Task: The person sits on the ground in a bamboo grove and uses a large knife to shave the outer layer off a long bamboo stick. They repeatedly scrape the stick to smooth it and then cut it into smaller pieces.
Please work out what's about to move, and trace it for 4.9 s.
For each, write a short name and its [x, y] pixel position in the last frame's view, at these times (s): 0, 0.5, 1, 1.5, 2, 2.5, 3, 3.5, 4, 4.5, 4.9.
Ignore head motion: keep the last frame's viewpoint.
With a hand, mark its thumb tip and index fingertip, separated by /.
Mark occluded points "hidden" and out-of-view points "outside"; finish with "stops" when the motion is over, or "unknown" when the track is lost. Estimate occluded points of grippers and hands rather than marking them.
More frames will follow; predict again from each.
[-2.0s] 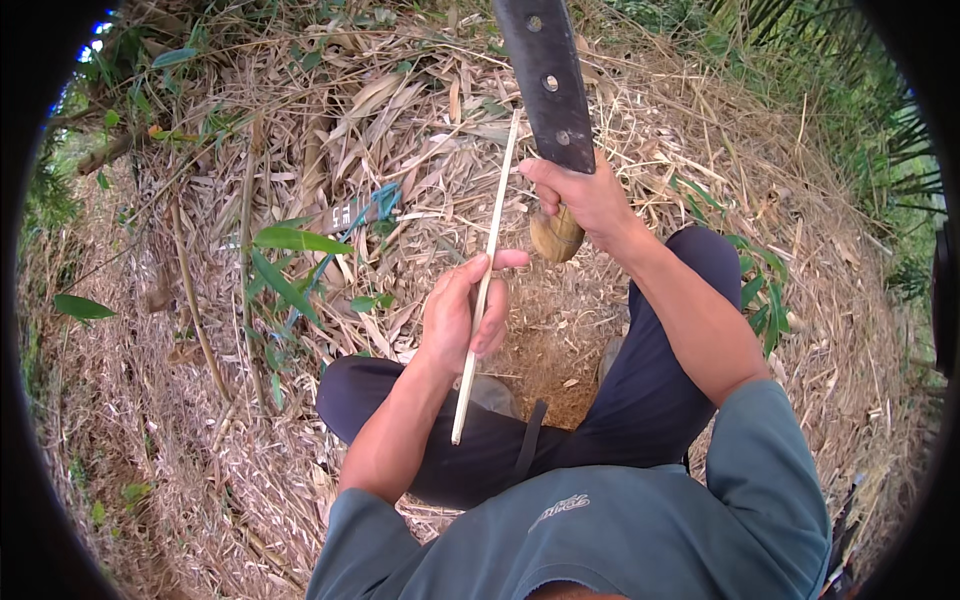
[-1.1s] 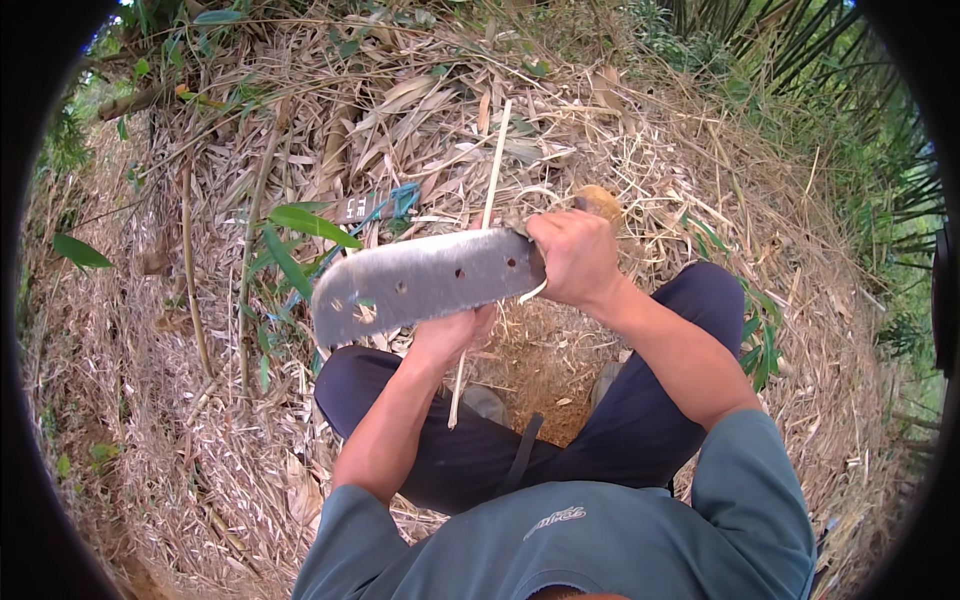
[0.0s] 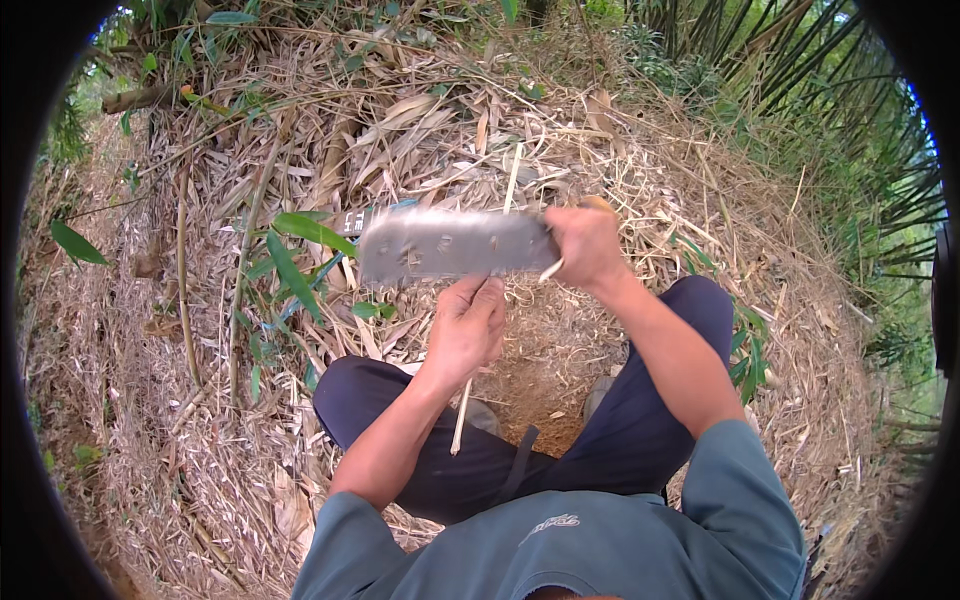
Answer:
large knife with wooden handle: [480, 243] [565, 122] [466, 276] [493, 202] [596, 127] [481, 276] [590, 128] [492, 279] [515, 247] [644, 111] [499, 284]
thin pale bamboo stick: [486, 297] [497, 291] [474, 285] [477, 290] [502, 292] [492, 282] [522, 303] [498, 287] [500, 288] [522, 308] [498, 289]
left hand: [500, 280]/[508, 253] [502, 276]/[518, 244] [466, 266]/[482, 283] [482, 269]/[498, 242] [503, 291]/[509, 252] [499, 288]/[501, 260] [525, 295]/[532, 250] [510, 279]/[515, 290] [504, 266]/[518, 282] [531, 304]/[544, 261] [500, 279]/[520, 276]
right hand: [531, 238]/[534, 222] [580, 178]/[590, 180] [524, 250]/[533, 239] [545, 218]/[555, 206] [593, 167]/[602, 173] [523, 253]/[547, 245] [578, 186]/[592, 197] [538, 253]/[559, 246] [552, 225]/[575, 221] [627, 154]/[633, 169] [537, 253]/[559, 245]

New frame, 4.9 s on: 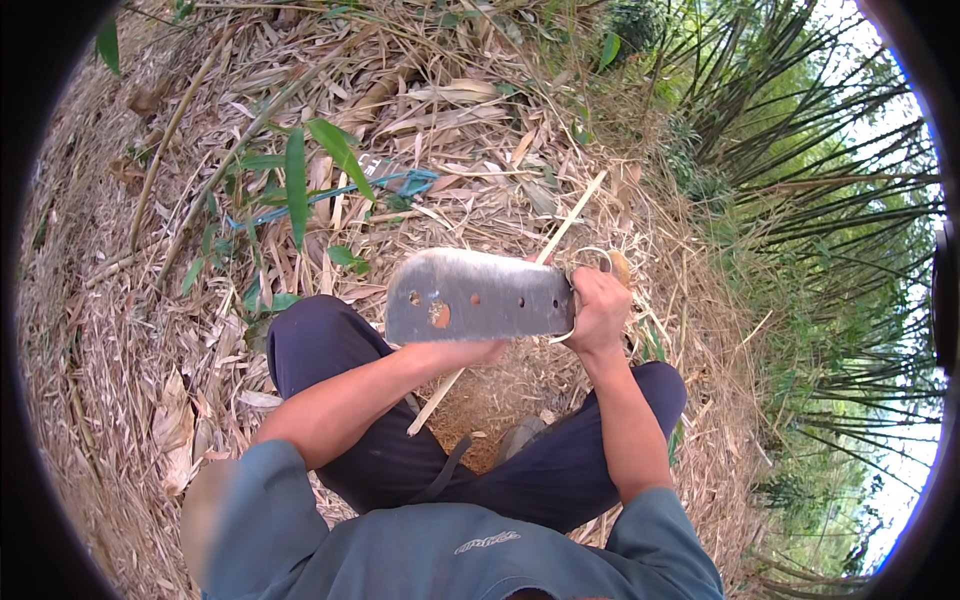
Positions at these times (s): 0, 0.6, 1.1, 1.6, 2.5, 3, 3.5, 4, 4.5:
large knife with wooden handle: [507, 297] [661, 203] [506, 291] [666, 204] [653, 203] [504, 282] [587, 220] [609, 182] [608, 184]
thin pale bamboo stick: [511, 303] [554, 348] [505, 304] [533, 346] [538, 346] [497, 300] [506, 297] [531, 346] [427, 310]
left hand: [521, 296]/[536, 300] [551, 344]/[567, 309] [508, 315]/[515, 301] [550, 343]/[564, 309] [552, 344]/[576, 312] [507, 286]/[512, 301] [519, 272]/[547, 264] [534, 356]/[549, 333] [486, 242]/[494, 220]
right hand: [557, 286]/[576, 289] [641, 237]/[652, 244] [551, 284]/[569, 284] [646, 241]/[650, 250] [641, 237]/[647, 246] [556, 283]/[571, 288] [600, 261]/[613, 269] [616, 238]/[624, 248] [587, 223]/[588, 244]

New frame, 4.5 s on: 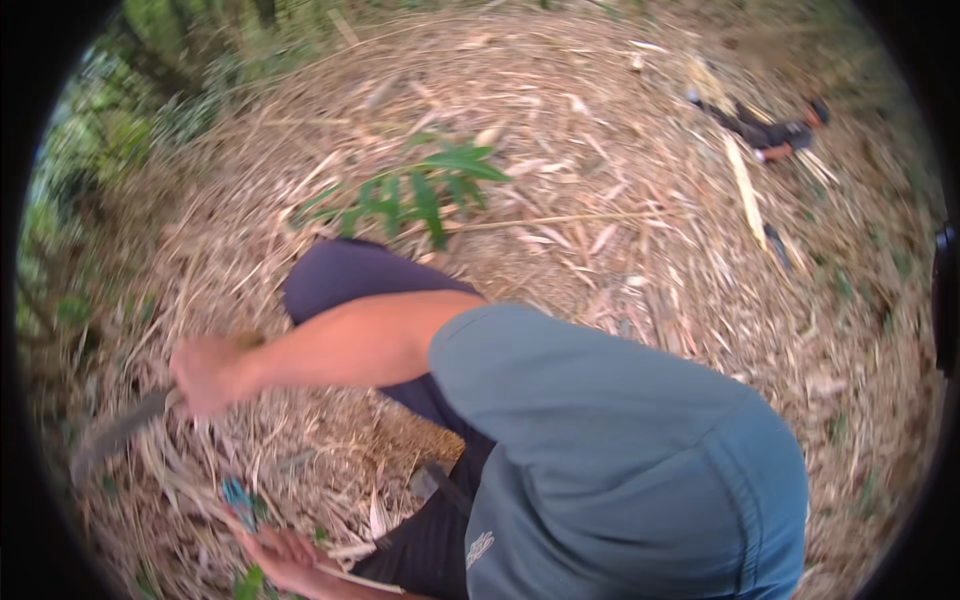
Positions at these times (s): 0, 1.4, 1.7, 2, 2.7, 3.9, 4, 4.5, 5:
large knife with wooden handle: [153, 405] [209, 447] [210, 452] [209, 457] [211, 459] [238, 499] [245, 504] [261, 507] [159, 299]
thin pale bamboo stick: [307, 564] [290, 539] [296, 541] [297, 546] [301, 547] [291, 539] [268, 514] [274, 519] [296, 511]
left hand: [240, 538]/[224, 512] [228, 499]/[224, 495] [231, 501]/[242, 507] [233, 507]/[243, 508] [242, 502]/[221, 505] [244, 515]/[253, 503] [252, 511]/[261, 498] [269, 513]/[274, 506] [292, 512]/[261, 493]
right hand: [192, 415]/[210, 399] [244, 436]/[238, 416] [249, 438]/[243, 420] [249, 440]/[241, 421] [251, 436]/[244, 423] [257, 449]/[249, 435] [258, 451]/[252, 432] [259, 449]/[253, 432] [205, 333]/[213, 321]

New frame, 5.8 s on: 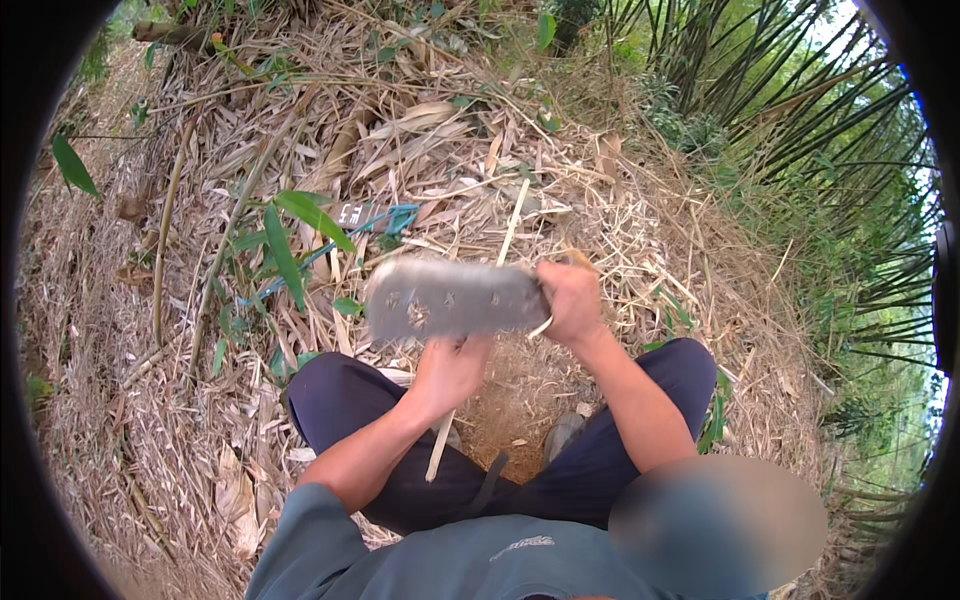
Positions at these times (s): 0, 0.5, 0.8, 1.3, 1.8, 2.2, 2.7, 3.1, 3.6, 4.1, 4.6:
large knife with wooden handle: [480, 297] [516, 240] [593, 209] [465, 292] [563, 190] [453, 304] [503, 231] [475, 261] [459, 288] [569, 188] [459, 294]
thin pale bamboo stick: [477, 330] [484, 345] [477, 340] [463, 330] [479, 332] [467, 322] [480, 333] [472, 336] [467, 338] [486, 352] [458, 330]
left hand: [491, 329]/[487, 297] [508, 334]/[513, 302] [490, 310]/[511, 289] [476, 310]/[492, 292] [484, 313]/[506, 276] [472, 310]/[479, 323] [489, 308]/[494, 326] [485, 310]/[481, 336] [483, 314]/[485, 334] [496, 335]/[500, 350] [468, 301]/[470, 327]
right hand: [526, 283]/[545, 287] [557, 252]/[570, 251] [580, 237]/[588, 245] [531, 279]/[545, 276] [572, 249]/[581, 252] [513, 303]/[533, 294] [539, 268]/[553, 264] [519, 289]/[532, 272] [526, 282]/[533, 269] [570, 240]/[572, 239] [522, 294]/[527, 286]

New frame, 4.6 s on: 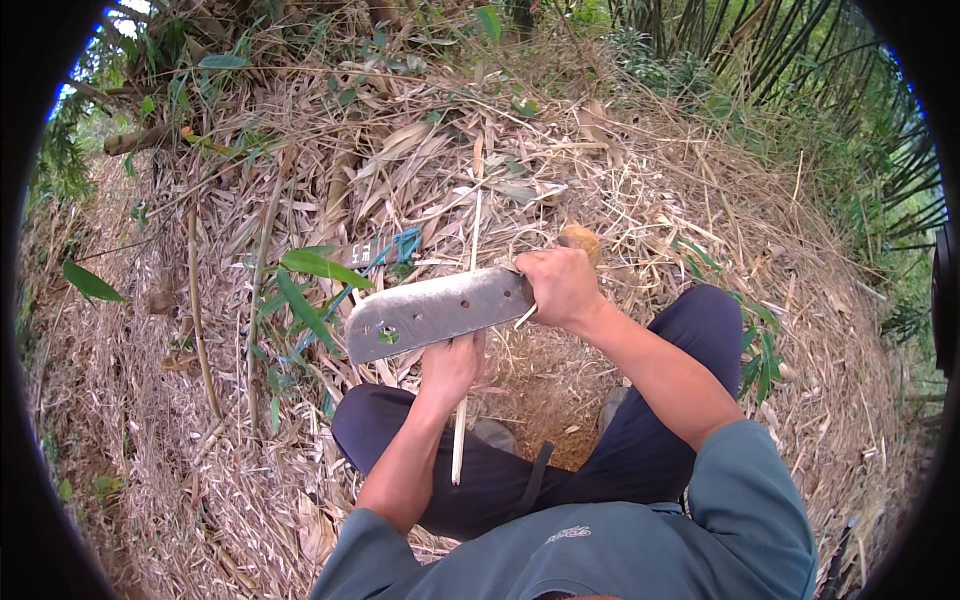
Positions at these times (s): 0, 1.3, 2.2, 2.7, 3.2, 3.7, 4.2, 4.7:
large knife with wooden handle: [462, 303] [549, 165] [536, 188] [468, 284] [488, 253] [466, 309] [476, 292] [474, 284]
thin pale bamboo stick: [466, 337] [494, 311] [486, 361] [462, 355] [472, 382] [486, 375] stops
left hand: [469, 308]/[478, 331] [495, 298]/[492, 339] [490, 300]/[507, 307] [462, 302]/[485, 300] [481, 303]/[495, 290] [495, 326]/[509, 323] [490, 327]/[493, 341] [491, 324]/[503, 318]
right hand: [522, 286]/[525, 277] [529, 221]/[538, 241] [522, 253]/[530, 262] [512, 299]/[529, 278] [546, 276]/[558, 267] [535, 293]/[546, 282] [528, 291]/[548, 284] [534, 282]/[544, 272]

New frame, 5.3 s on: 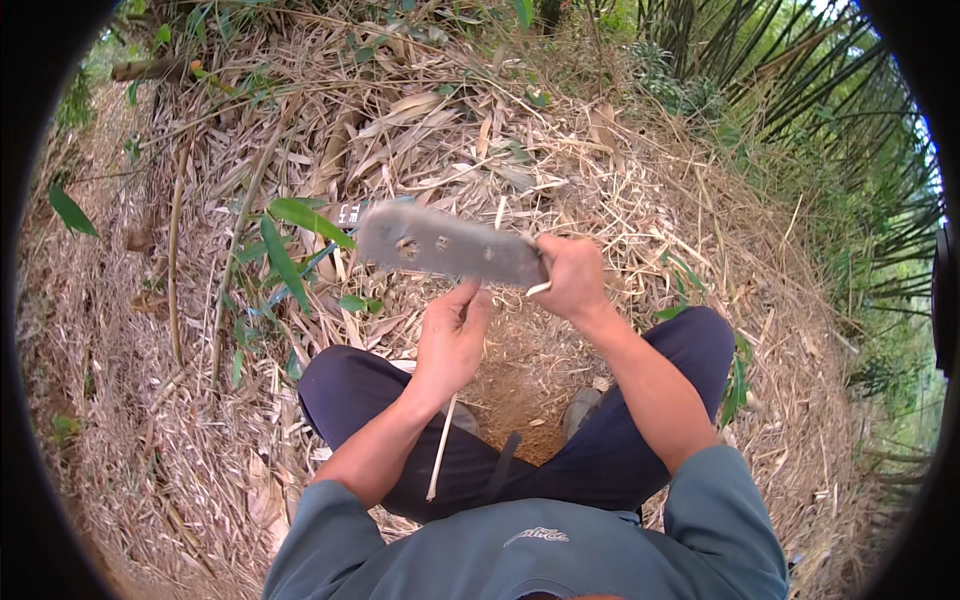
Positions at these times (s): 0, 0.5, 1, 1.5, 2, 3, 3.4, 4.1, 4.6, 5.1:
large knife with wooden handle: [473, 250] [476, 244] [563, 166] [483, 282] [481, 266] [486, 280] [474, 257] [551, 198] [556, 220] [584, 197]
thin pale bamboo stick: [465, 351] [464, 362] [471, 366] [472, 348] [470, 356] [479, 374] [457, 376] [553, 310] [601, 265] [518, 337]
left hand: [482, 301]/[489, 289] [486, 306]/[490, 281] [497, 315]/[497, 286] [490, 302]/[491, 281] [485, 299]/[493, 302] [493, 307]/[507, 298] [473, 306]/[490, 299] [530, 245]/[538, 232] [567, 205]/[575, 201] [515, 236]/[538, 237]
right hand: [520, 264]/[528, 250] [524, 261]/[535, 256] [558, 219]/[566, 224] [528, 256]/[548, 255] [514, 273]/[538, 269] [519, 268]/[531, 263] [517, 272]/[526, 268] [532, 249]/[522, 256] [557, 219]/[552, 226] [591, 232]/[599, 228]

